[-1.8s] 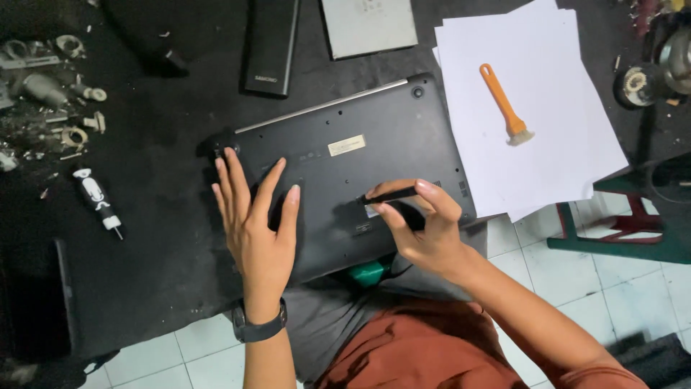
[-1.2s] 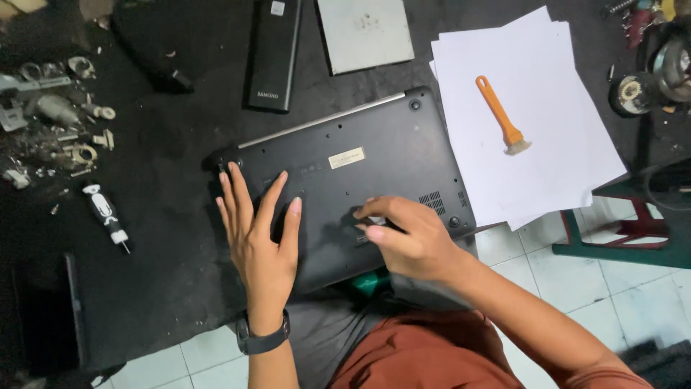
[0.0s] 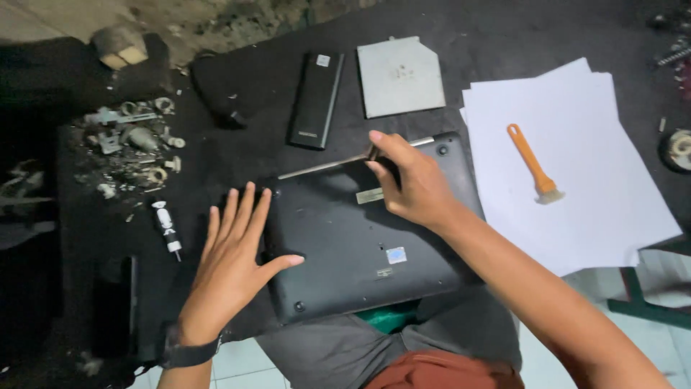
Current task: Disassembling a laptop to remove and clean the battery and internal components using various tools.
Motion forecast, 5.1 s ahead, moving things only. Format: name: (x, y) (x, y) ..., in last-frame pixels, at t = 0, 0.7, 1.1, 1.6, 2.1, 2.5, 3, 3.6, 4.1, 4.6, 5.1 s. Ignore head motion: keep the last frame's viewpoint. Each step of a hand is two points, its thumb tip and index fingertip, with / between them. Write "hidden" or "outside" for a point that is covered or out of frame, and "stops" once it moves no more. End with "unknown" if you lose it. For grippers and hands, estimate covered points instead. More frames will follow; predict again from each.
thin black screwdriver: (373, 152) (289, 157) (287, 162) (283, 170) (279, 177) (247, 143) (244, 156) hidden hidden hidden hidden
left hand: (299, 258)/(268, 189) (300, 258)/(280, 196) (298, 256)/(279, 192) (298, 257)/(279, 195) (282, 282)/(280, 198) (282, 284)/(279, 201) (281, 283)/(272, 213) (281, 281)/(272, 213) (284, 281)/(274, 199) stops
right hand: (374, 163)/(373, 135) (293, 171)/(285, 129) (279, 187)/(261, 164) (288, 180)/(264, 157) (293, 181)/(267, 161) (248, 167)/(241, 108) (250, 175)/(231, 129) (244, 178)/(213, 148) (256, 185)/(225, 155) (250, 183)/(220, 154) (250, 185)/(221, 156)

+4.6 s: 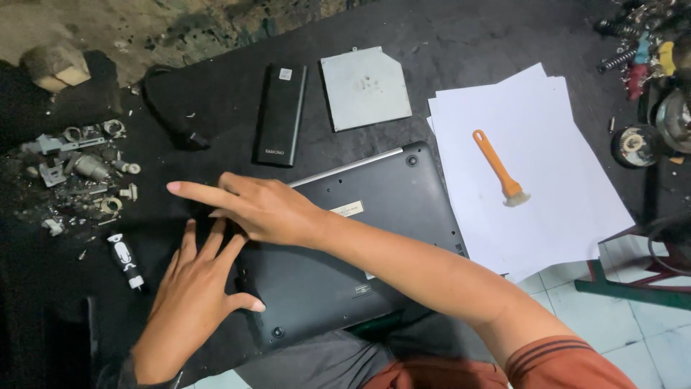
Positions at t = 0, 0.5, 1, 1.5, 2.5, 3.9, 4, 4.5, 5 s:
thin black screwdriver: hidden hidden (265, 127) (391, 250) (447, 268) (520, 285) (516, 286) (505, 287) (501, 289)
right hand: (218, 212)/(181, 187) (218, 214)/(182, 189) (238, 158)/(300, 81) (376, 265)/(412, 229) (421, 271)/(484, 274) (495, 291)/(558, 287) (494, 288)/(552, 291) (485, 288)/(538, 297) (479, 284)/(533, 300)

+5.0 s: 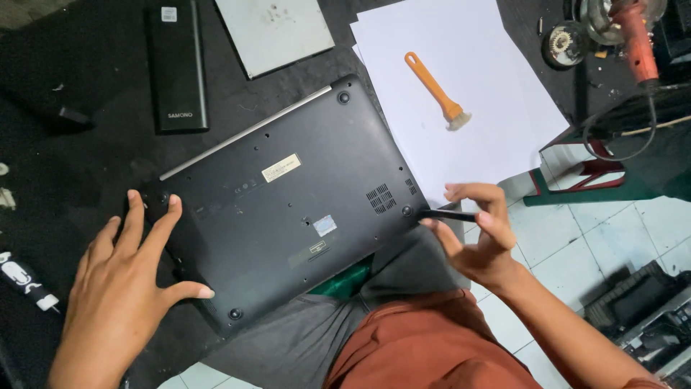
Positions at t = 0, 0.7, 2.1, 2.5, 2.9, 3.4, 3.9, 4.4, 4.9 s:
thin black screwdriver: (449, 215) (478, 234) (376, 267) (307, 292) (307, 302) (295, 310) (218, 338) (197, 366) (195, 370)
right hand: (430, 216)/(480, 218) (453, 237)/(523, 242) (361, 275)/(406, 262) (309, 294)/(314, 297) (315, 316)/(303, 277) (293, 299)/(283, 338) (231, 333)/(211, 336) (204, 342)/outside (201, 344)/outside

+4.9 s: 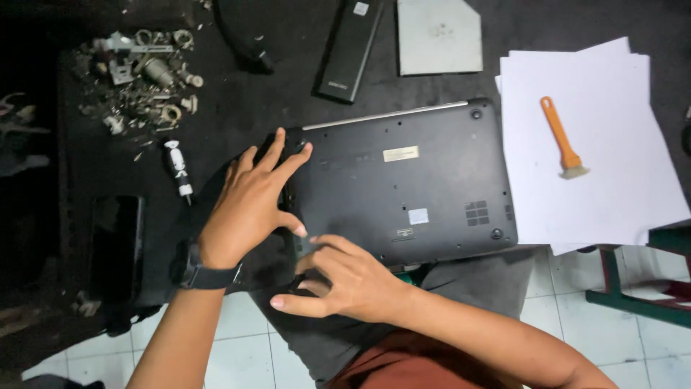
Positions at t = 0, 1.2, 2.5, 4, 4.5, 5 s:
thin black screwdriver: (297, 282) (431, 200) (583, 178) (528, 72) (528, 64) (531, 49)
right hand: (300, 267)/(273, 297) (421, 212)/(460, 189) (539, 188)/(637, 161) (495, 91)/(564, 41) (509, 88)/(568, 24) (493, 83)/(559, 5)

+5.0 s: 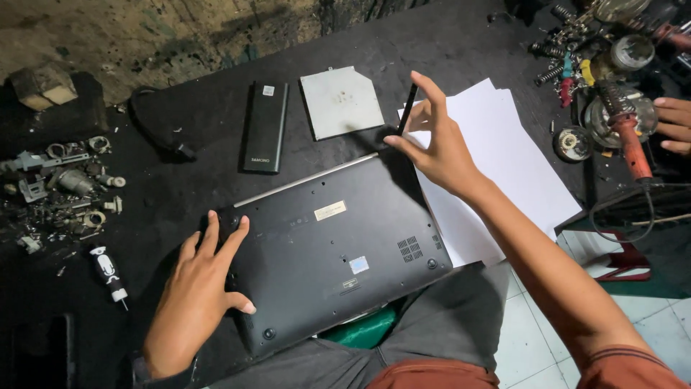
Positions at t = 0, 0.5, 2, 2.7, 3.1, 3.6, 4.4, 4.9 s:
thin black screwdriver: (407, 109) (407, 108) (324, 167) (323, 165) (325, 164) (330, 152) (326, 167) (249, 184)
right hand: (388, 138)/(415, 76) (392, 135)/(416, 76) (316, 181)/(322, 148) (325, 178)/(324, 147) (322, 177)/(327, 145) (328, 171)/(335, 127) (320, 177)/(334, 148) (251, 200)/(240, 154)

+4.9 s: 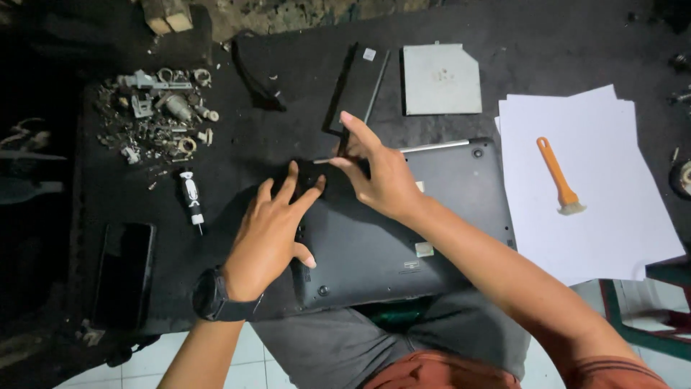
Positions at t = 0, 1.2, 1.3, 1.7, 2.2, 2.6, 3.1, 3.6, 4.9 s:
thin black screwdriver: (342, 144) (335, 155) (345, 146) (294, 145) (290, 158) (290, 159) (312, 141) (281, 223) (318, 211)
left hand: (308, 267)/(323, 183) (307, 267)/(321, 183) (308, 267)/(322, 181) (310, 266)/(318, 187) (310, 266)/(314, 196) (312, 265)/(314, 194) (311, 269)/(312, 182) (319, 264)/(299, 179) (316, 262)/(309, 174)
right hand: (337, 160)/(344, 111) (337, 165)/(329, 133) (337, 159)/(369, 112) (295, 161)/(285, 117) (295, 164)/(278, 132) (297, 163)/(280, 133) (303, 163)/(318, 100) (288, 228)/(264, 198) (325, 223)/(320, 201)

